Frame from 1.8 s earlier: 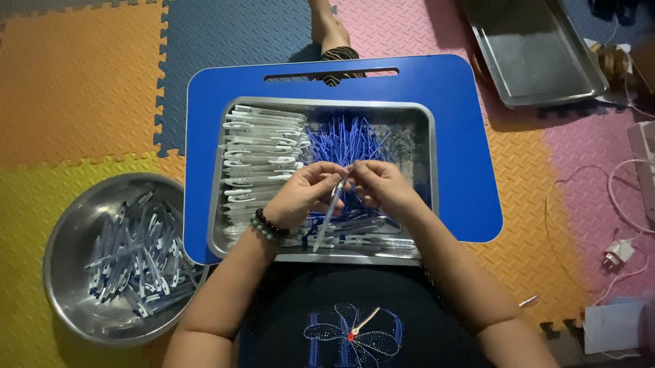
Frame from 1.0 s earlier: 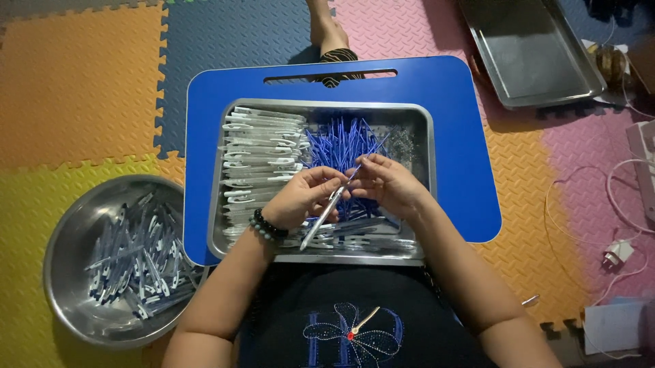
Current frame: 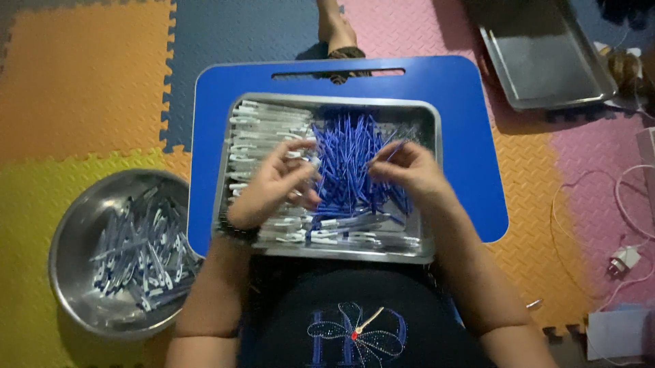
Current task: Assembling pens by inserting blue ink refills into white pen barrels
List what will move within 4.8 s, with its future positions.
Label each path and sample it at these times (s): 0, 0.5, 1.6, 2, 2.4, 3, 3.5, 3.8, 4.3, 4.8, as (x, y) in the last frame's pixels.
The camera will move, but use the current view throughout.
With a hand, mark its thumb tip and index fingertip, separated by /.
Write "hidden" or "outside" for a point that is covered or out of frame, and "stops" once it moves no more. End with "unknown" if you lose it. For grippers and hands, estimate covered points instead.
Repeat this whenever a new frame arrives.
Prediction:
clear pen barrel with white clip: hidden hidden (357, 192) (350, 186) (348, 191) (346, 190) (343, 191) (341, 193) (341, 210) (338, 214)
thin blue pen refill: (392, 153) (414, 132) (402, 156) (387, 168) (381, 176) (374, 180) (376, 178) hidden hidden hidden
left hand: (310, 165)/(314, 143) (269, 187)/(289, 182) (339, 178)/(342, 167) (336, 158)/(338, 143) (332, 159)/(337, 144) (333, 161)/(338, 147) (333, 161)/(333, 145) (333, 162)/(335, 151) (348, 182)/(348, 177) (347, 187)/(353, 169)
right hand: (375, 167)/(380, 153) (410, 140)/(411, 136) (366, 162)/(370, 158) (352, 179)/(355, 168) (349, 185)/(352, 175) (345, 186)/(351, 179) (351, 178)/(359, 150) (358, 173)/(353, 151) (361, 165)/(361, 168) (411, 134)/(404, 135)

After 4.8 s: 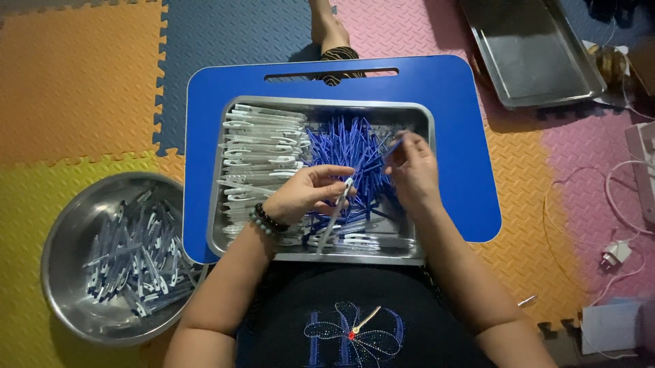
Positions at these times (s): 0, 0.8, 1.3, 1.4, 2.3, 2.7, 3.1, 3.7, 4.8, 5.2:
clear pen barrel with white clip: (336, 214) (331, 208) (266, 184) (259, 186) (257, 188) (257, 188) hidden hidden hidden hidden
clear pen barrel with white clip: hidden hidden hidden hidden (341, 226) (339, 228) (346, 179) (340, 188) (336, 192) (340, 206)
thin blue pen refill: (386, 153) (369, 161) (426, 132) (428, 132) (435, 133) (432, 143) (395, 149) (371, 170) hidden hidden
left hand: (344, 186)/(351, 169) (340, 178)/(342, 178) (241, 167)/(237, 157) (224, 173)/(219, 165) (316, 235)/(316, 235) (318, 235)/(316, 228) (337, 154)/(341, 147) (333, 160)/(340, 154) (334, 159)/(340, 155) (349, 178)/(352, 172)
right hand: (408, 133)/(401, 134) (371, 158)/(365, 163) (413, 138)/(417, 137) (417, 138)/(419, 137) (428, 136)/(423, 136) (415, 142)/(421, 133) (359, 157)/(365, 149) (342, 177)/(349, 171) (353, 165)/(351, 143) (355, 159)/(354, 165)

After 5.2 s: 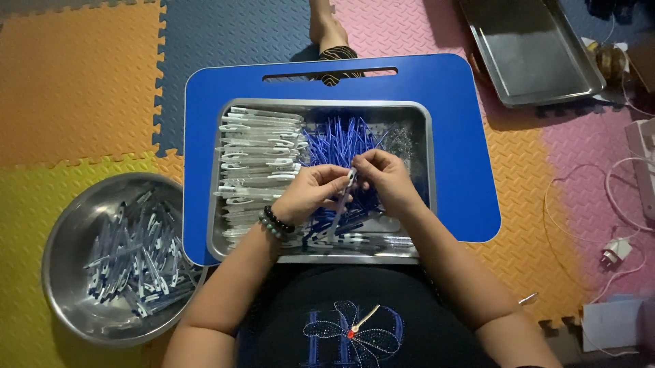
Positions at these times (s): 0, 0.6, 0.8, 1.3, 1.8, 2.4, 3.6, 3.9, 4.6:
left hand: (349, 177)/(353, 171) (347, 177)/(350, 171) (350, 181)/(350, 173) (351, 185)/(348, 173) (348, 186)/(350, 177) (348, 191)/(350, 180) (341, 184)/(348, 178) (346, 191)/(352, 176) (343, 199)/(352, 182)
right hand: (355, 158)/(355, 165) (357, 156)/(356, 163) (357, 157)/(357, 166) (358, 158)/(358, 165) (356, 158)/(360, 166) (355, 159)/(361, 170) (360, 153)/(356, 159) (359, 154)/(360, 161) (393, 133)/(384, 128)

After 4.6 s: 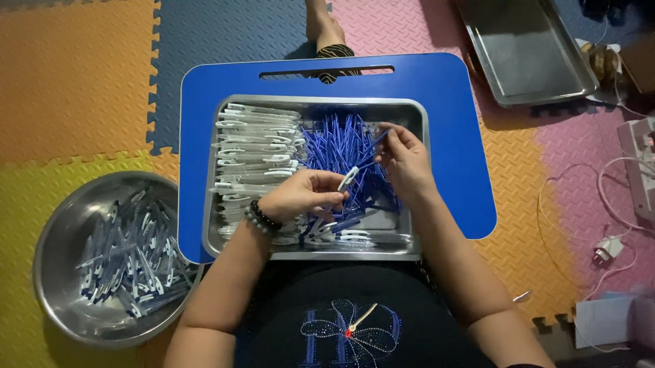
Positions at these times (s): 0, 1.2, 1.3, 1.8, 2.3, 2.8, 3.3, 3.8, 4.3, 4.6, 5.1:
clear pen barrel with white clip: (334, 199) (313, 187) (315, 188) hidden hidden hidden hidden hidden hidden hidden hidden
clear pen barrel with white clip: hidden hidden hidden hidden hidden (341, 222) (337, 216) (339, 184) stops
thin blue pen refill: (375, 145) (349, 157) (351, 160) (389, 137) (427, 131) (433, 130) (439, 131) (368, 151) (367, 158) (367, 162) (366, 166)
left hand: (341, 197)/(349, 180) (325, 167)/(328, 166) (327, 168)/(331, 168) (303, 177)/(297, 142) (258, 219)/(268, 206) (314, 237)/(313, 242) (329, 216)/(331, 211) (326, 145)/(328, 152) (321, 151)/(329, 150) (324, 152)/(330, 152) (327, 155)/(330, 155)
right hand: (391, 131)/(381, 126) (361, 155)/(344, 151) (360, 154)/(348, 155) (386, 138)/(383, 139) (415, 138)/(413, 137) (423, 136)/(417, 133) (409, 132)/(413, 129) (346, 162)/(350, 158) (339, 170)/(344, 164) (338, 176)/(345, 165) (338, 176)/(347, 168)

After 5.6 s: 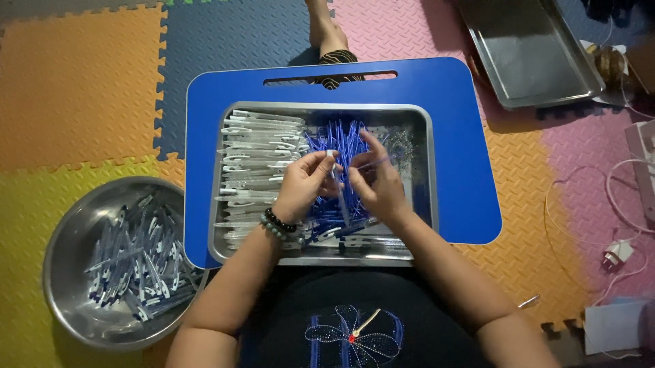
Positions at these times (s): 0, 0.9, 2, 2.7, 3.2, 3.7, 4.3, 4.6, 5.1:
clear pen barrel with white clip: (340, 192) (338, 214) (312, 210) hidden hidden hidden hidden hidden hidden
clear pen barrel with white clip: hidden hidden hidden hidden hidden (354, 224) (351, 199) stops
thin blue pen refill: hidden (373, 157) (370, 154) (430, 130) (438, 130) (441, 131) (424, 116) (401, 132) (416, 126)
left hand: (331, 154)/(336, 153) (347, 184)/(355, 184) (339, 180)/(341, 174) (282, 183)/(285, 181) (323, 222)/(328, 219) (323, 228)/(324, 225) (347, 189)/(344, 177) (351, 172)/(349, 164) (346, 168)/(350, 157)
right hand: (351, 170)/(362, 133) (387, 136)/(380, 134) (377, 143)/(371, 148) (421, 135)/(422, 135) (429, 133)/(425, 133) (436, 133)/(431, 132) (400, 123)/(402, 119) (384, 146)/(385, 142) (405, 130)/(404, 131)

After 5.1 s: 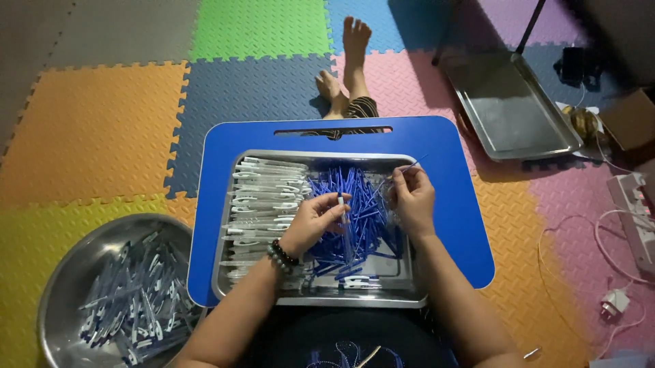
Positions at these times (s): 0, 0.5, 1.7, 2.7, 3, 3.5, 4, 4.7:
clear pen barrel with white clip: (345, 229) (345, 230) (342, 223) (339, 226) (340, 227) (337, 231) (337, 232) (332, 248)
thin blue pen refill: (406, 169) (405, 168) (367, 199) (360, 219) (371, 203) (359, 224) hidden hidden
left hand: (343, 204)/(347, 194) (345, 209)/(349, 197) (330, 199)/(337, 184) (333, 201)/(336, 189) (334, 199)/(338, 185) (331, 201)/(335, 193) (334, 198)/(336, 191) (343, 220)/(347, 212)
right hand: (397, 172)/(396, 173) (395, 171)/(395, 172) (343, 214)/(349, 203) (338, 210)/(340, 209) (344, 214)/(350, 207) (336, 214)/(335, 212) (352, 203)/(352, 186) (402, 170)/(395, 170)

